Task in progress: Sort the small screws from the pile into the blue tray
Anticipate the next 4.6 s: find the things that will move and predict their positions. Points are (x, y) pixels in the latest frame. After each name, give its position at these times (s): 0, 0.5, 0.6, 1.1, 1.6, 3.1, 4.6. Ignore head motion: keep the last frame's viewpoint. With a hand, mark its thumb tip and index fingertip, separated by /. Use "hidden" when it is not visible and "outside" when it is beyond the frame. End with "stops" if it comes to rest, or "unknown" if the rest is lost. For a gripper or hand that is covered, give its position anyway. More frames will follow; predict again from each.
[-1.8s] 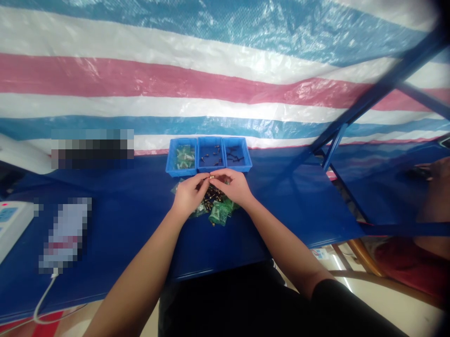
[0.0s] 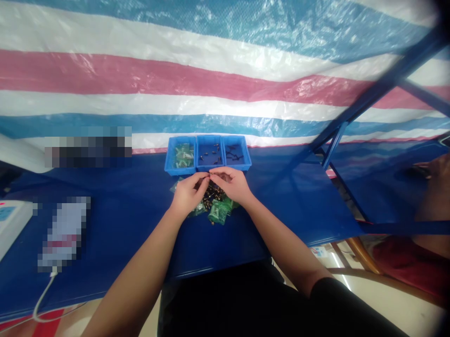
small green plastic bag: (219, 212) (219, 212) (219, 212) (219, 212) (219, 212) (219, 212) (217, 175)
right hand: (212, 178)/(209, 173) (211, 179)/(211, 174) (212, 178)/(211, 174) (212, 179)/(211, 174) (211, 180)/(210, 174) (219, 171)/(217, 161) (213, 181)/(215, 168)

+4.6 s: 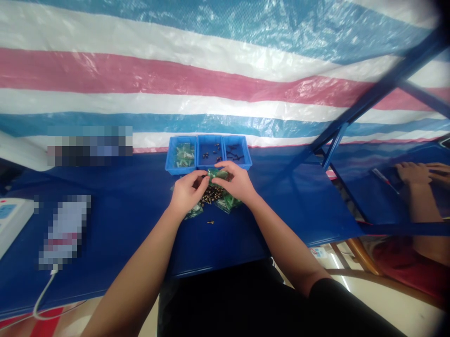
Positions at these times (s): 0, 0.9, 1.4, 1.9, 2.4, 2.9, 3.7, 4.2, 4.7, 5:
left hand: (208, 180)/(207, 175) (206, 178)/(206, 177) (204, 178)/(203, 176) (203, 177)/(202, 174) (206, 176)/(203, 173) (204, 175)/(203, 173) (206, 177)/(205, 173) (202, 174)/(204, 173) (204, 175)/(200, 168) (203, 172)/(199, 165)
right hand: (214, 181)/(215, 167) (218, 171)/(217, 168) unknown

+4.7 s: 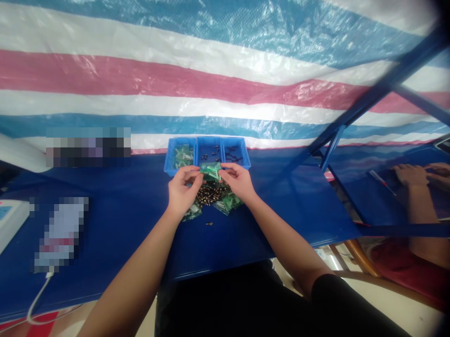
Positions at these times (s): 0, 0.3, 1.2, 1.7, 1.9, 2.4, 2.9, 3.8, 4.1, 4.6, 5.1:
right hand: (220, 173)/(220, 167) (219, 173)/(220, 169) (220, 172)/(222, 170) (221, 171)/(221, 171) (221, 171)/(222, 171) (222, 171)/(222, 171) (223, 169)/(222, 171) (220, 174)/(220, 168) (224, 169)/(224, 164) (232, 164)/(230, 160) (227, 168)/(225, 164)

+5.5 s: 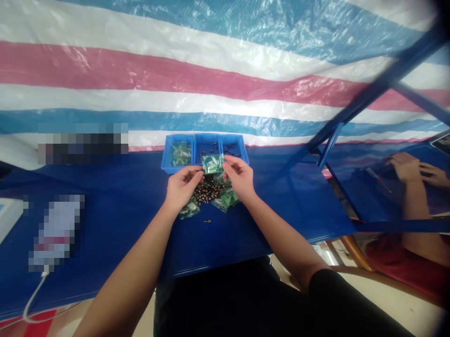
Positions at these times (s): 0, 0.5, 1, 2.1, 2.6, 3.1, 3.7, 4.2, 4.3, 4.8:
small green plastic bag: (212, 164) (211, 167) (210, 169) (208, 166) (209, 169) (208, 172) (181, 152) stops
left hand: (203, 173)/(202, 168) (202, 172)/(201, 169) (203, 174)/(203, 175) (202, 174)/(199, 171) (201, 174)/(197, 166) (203, 175)/(201, 174) (182, 163)/(176, 160) (181, 167)/(183, 165) (186, 170)/(188, 167) (193, 172)/(195, 169)
right hand: (226, 164)/(227, 156) (222, 166)/(221, 162) (222, 168)/(220, 164) (219, 170)/(217, 168) (219, 170)/(219, 163) (218, 170)/(218, 170) (218, 173)/(214, 171) (215, 178)/(211, 176) (213, 182)/(209, 181) (205, 191)/(200, 187)

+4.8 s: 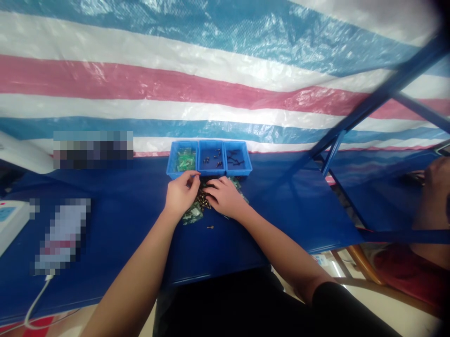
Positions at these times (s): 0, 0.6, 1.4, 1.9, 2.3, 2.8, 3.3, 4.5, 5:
left hand: (198, 178)/(199, 175) (207, 184)/(208, 181) stops
right hand: (208, 196)/(203, 192) (215, 185)/(211, 183) (213, 185)/(210, 183) (214, 185)/(211, 179) stops

